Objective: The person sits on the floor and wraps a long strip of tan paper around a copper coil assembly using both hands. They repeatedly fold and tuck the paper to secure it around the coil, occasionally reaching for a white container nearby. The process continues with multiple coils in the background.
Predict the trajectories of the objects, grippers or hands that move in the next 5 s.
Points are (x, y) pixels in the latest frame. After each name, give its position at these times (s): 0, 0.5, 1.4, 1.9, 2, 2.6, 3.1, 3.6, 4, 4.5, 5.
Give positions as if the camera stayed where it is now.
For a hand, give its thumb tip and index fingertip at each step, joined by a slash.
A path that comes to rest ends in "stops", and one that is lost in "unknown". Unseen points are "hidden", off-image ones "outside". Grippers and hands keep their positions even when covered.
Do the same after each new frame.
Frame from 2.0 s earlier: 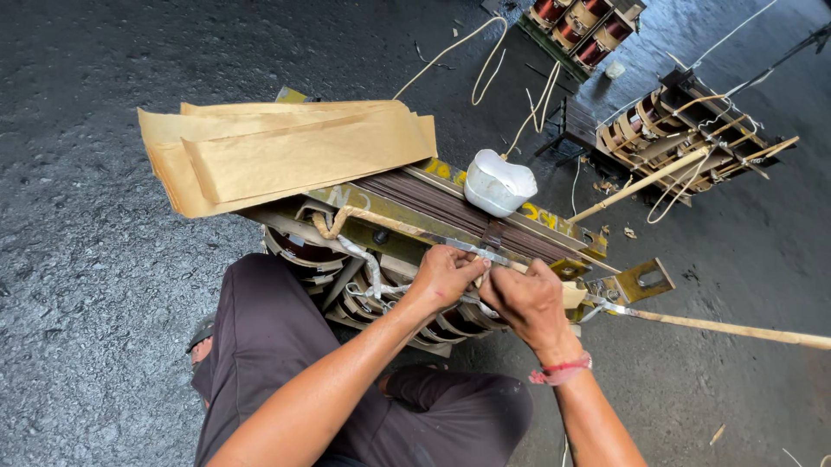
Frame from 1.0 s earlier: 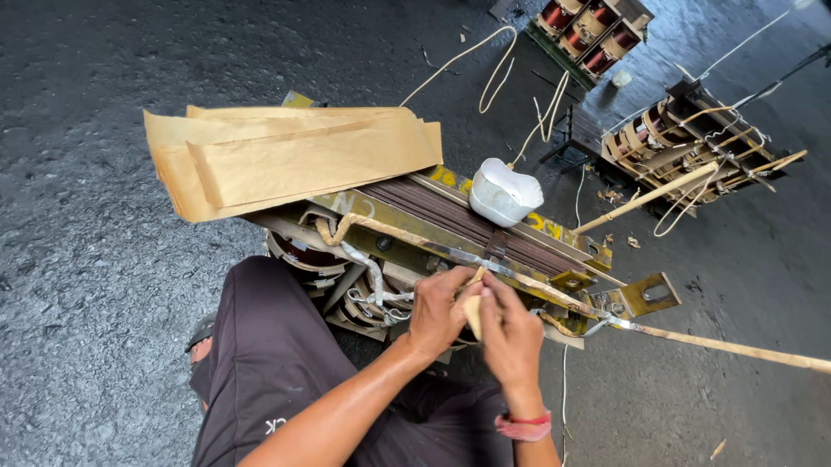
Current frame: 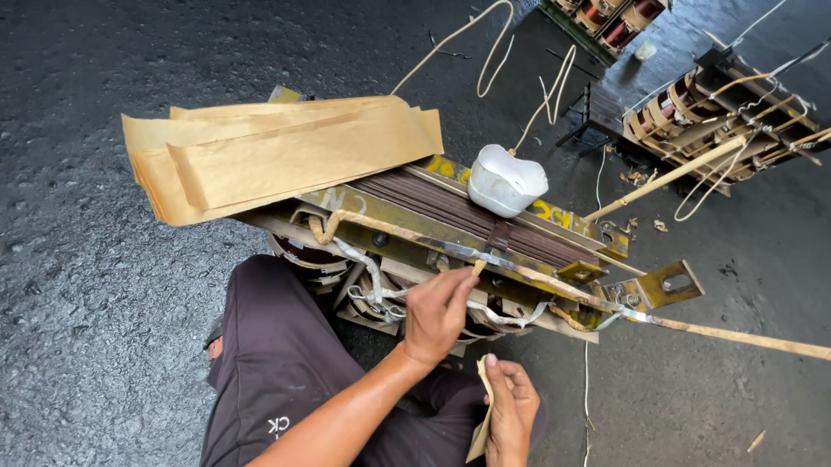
short tan paper strip: (483, 413) (457, 362) (417, 344) (454, 404) (455, 411) (571, 424) (584, 317) (593, 349) (593, 357) (572, 355) (591, 320)
left hand: (470, 276)/(467, 266) (456, 337)/(466, 343) (424, 298)/(435, 294) (481, 375)/(489, 369) (486, 375)/(494, 373) (567, 337)/(569, 318) (556, 322)/(572, 298) (559, 328)/(569, 303) (560, 335)/(578, 319) (571, 340)/(578, 322) (563, 325)/(565, 314)
right hand: (490, 359)/(490, 364) (463, 352)/(482, 345) (495, 198)/(518, 172) (484, 392)/(481, 352) (506, 394)/(527, 362) (588, 398)/(577, 393) (594, 329)/(600, 322) (580, 344)/(590, 334) (593, 353)/(595, 354) (581, 360)/(581, 366) (577, 315)/(614, 325)

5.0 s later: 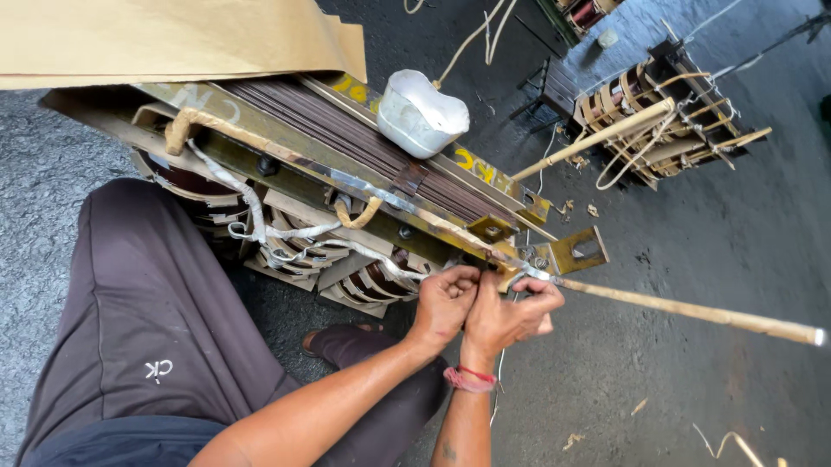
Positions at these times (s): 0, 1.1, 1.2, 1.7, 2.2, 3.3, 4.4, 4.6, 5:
short tan paper strip: (508, 279) (519, 310) (514, 300) (516, 282) (517, 291) hidden (508, 291) (521, 295) (518, 293)
left hand: (480, 283)/(484, 272) (488, 298)/(499, 268) (489, 297)/(501, 275) (488, 283)/(481, 280) (491, 274)/(491, 294) (491, 302)/(486, 302) (513, 290)/(527, 269) (512, 289)/(521, 288) (512, 289)/(519, 296)
right hand: (494, 272)/(529, 283) (504, 314)/(512, 303) (498, 302)/(503, 299) (506, 273)/(532, 295) (512, 292)/(518, 285) (449, 178)/(465, 168) (463, 263)/(517, 238) (487, 345)/(544, 315) (489, 339)/(544, 301)

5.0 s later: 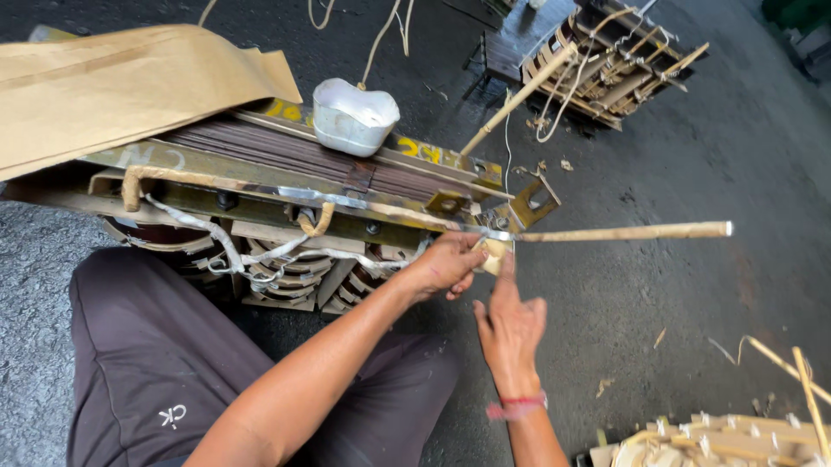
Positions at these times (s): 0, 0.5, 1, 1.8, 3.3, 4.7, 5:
short tan paper strip: (493, 254) (493, 256) (492, 255) (490, 260) (481, 248) (474, 234) (471, 239)
left hand: (486, 252)/(495, 256) (484, 250)/(495, 254) (479, 248)/(490, 248) (482, 271)/(478, 233) (476, 239)/(484, 235) (469, 240)/(474, 250) (464, 268)/(462, 247)
right hand: (480, 304)/(517, 253) (473, 308)/(509, 259) (480, 293)/(521, 237) (506, 256)/(502, 256) (501, 256)/(492, 250) (481, 227)/(506, 247) (472, 234)/(492, 249)

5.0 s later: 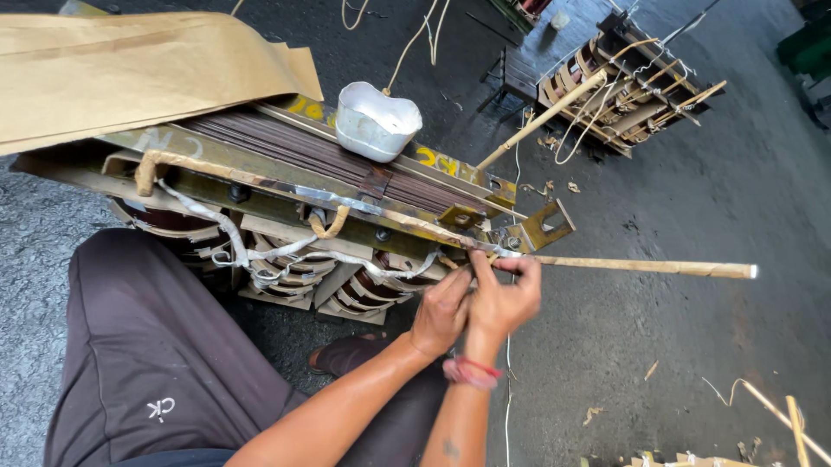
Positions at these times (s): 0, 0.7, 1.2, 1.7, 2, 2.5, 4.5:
short tan paper strip: (488, 261) (474, 271) (494, 271) (487, 254) stops
long tan paper strip: (149, 83) (149, 83) (149, 83) (149, 83) (149, 83) (243, 105) outside
left hand: (475, 289)/(477, 267) (452, 268)/(460, 260) (476, 290)/(481, 274) (435, 306)/(441, 283) (201, 217)/(213, 183) (202, 92)/(161, 14) outside
right hand: (488, 255)/(506, 273) (491, 263)/(482, 264) (427, 299)/(482, 284) (413, 332)/(454, 303) (361, 342)/(381, 317) (243, 336)/(256, 311) (200, 168)/(230, 159)

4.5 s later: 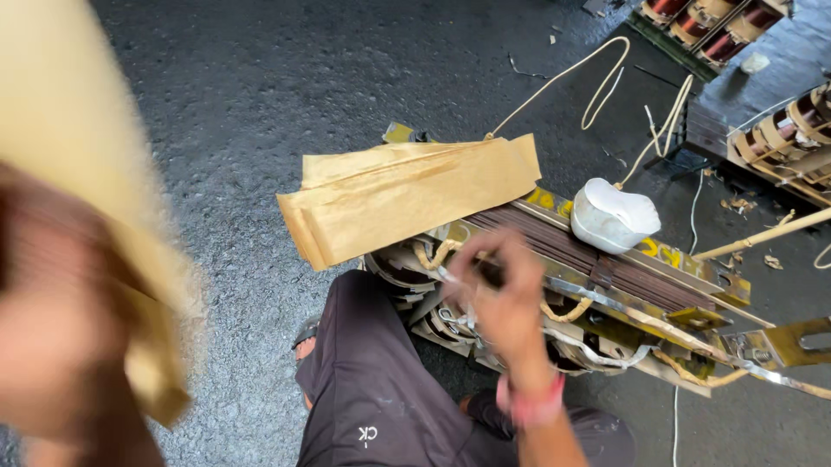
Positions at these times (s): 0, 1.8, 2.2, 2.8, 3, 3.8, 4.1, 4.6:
long tan paper strip: (84, 169) (477, 354) (447, 369) (508, 404) (503, 393) (489, 395) (491, 399) (491, 408)
right hand: (448, 264)/(468, 256) (600, 422)/(611, 414) (611, 393)/(605, 365) (552, 380)/(598, 377) (568, 363)/(600, 341) (593, 319)/(623, 310) (577, 341)/(623, 316) (573, 350)/(630, 317)

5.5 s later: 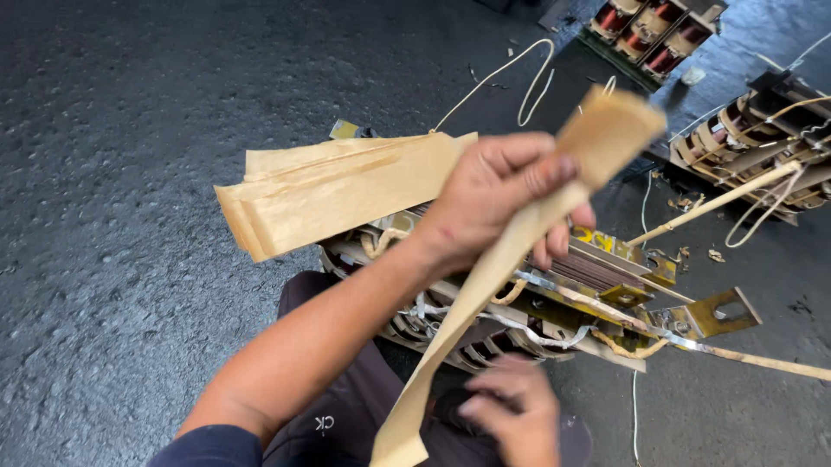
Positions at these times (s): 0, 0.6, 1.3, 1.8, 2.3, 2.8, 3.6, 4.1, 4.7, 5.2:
long tan paper strip: (500, 266) (541, 329) (576, 302) (572, 300) (593, 334) (416, 341) (417, 346) (415, 341) (437, 327) (451, 321)
left hand: (561, 157)/(585, 179) (569, 288)/(578, 320) (520, 329)/(526, 351) (464, 361)/(463, 380) (405, 364)/(403, 369) (423, 348)/(441, 341) (410, 342)/(411, 364) (412, 337)/(425, 344) (433, 306)/(457, 306) (444, 296)/(476, 311)
right hand: (461, 407)/(480, 383) (644, 218)/(716, 220) (703, 191)/(770, 182) unknown

